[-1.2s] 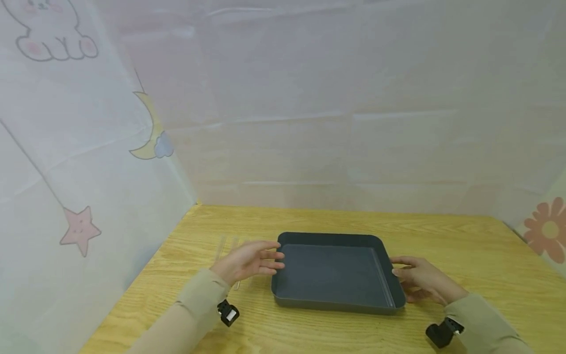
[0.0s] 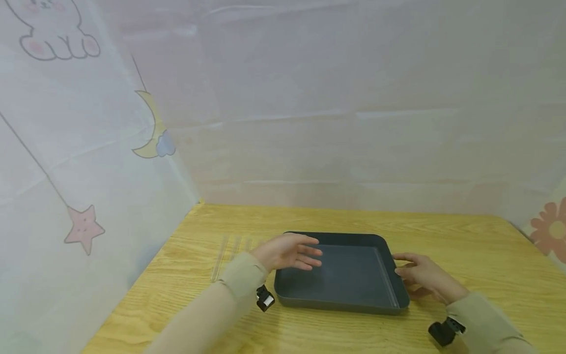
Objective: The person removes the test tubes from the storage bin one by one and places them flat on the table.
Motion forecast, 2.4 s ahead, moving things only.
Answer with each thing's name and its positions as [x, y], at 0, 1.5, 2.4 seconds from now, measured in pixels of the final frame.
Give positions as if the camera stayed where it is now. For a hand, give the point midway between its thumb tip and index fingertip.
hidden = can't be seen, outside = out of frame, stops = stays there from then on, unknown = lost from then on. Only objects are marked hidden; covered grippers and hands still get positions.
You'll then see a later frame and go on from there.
left hand: [323, 242] [362, 247] [382, 260]

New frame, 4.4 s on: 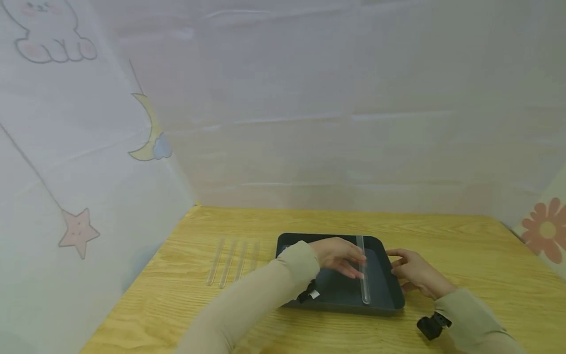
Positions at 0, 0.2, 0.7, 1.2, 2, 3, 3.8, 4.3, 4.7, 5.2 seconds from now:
clear glass test tube: [363, 269] [357, 269] [344, 268] [337, 268] [318, 267] [297, 267] [279, 268] [269, 268] [260, 268] [251, 269]
left hand: [374, 258] [367, 255] [353, 255] [346, 255] [326, 253] [305, 255] [287, 255] [277, 256] [268, 256] [257, 256]

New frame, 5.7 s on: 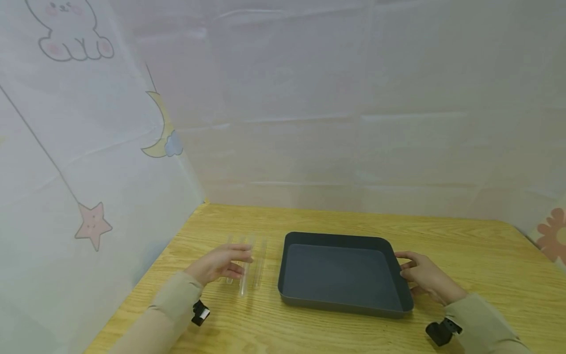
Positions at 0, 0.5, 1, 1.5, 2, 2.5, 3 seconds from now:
clear glass test tube: [247, 265] [237, 263] [231, 261] [224, 260] [217, 261] [211, 260] [210, 259]
left hand: [254, 252] [245, 249] [238, 246] [231, 246] [224, 248] [219, 247] [220, 247]

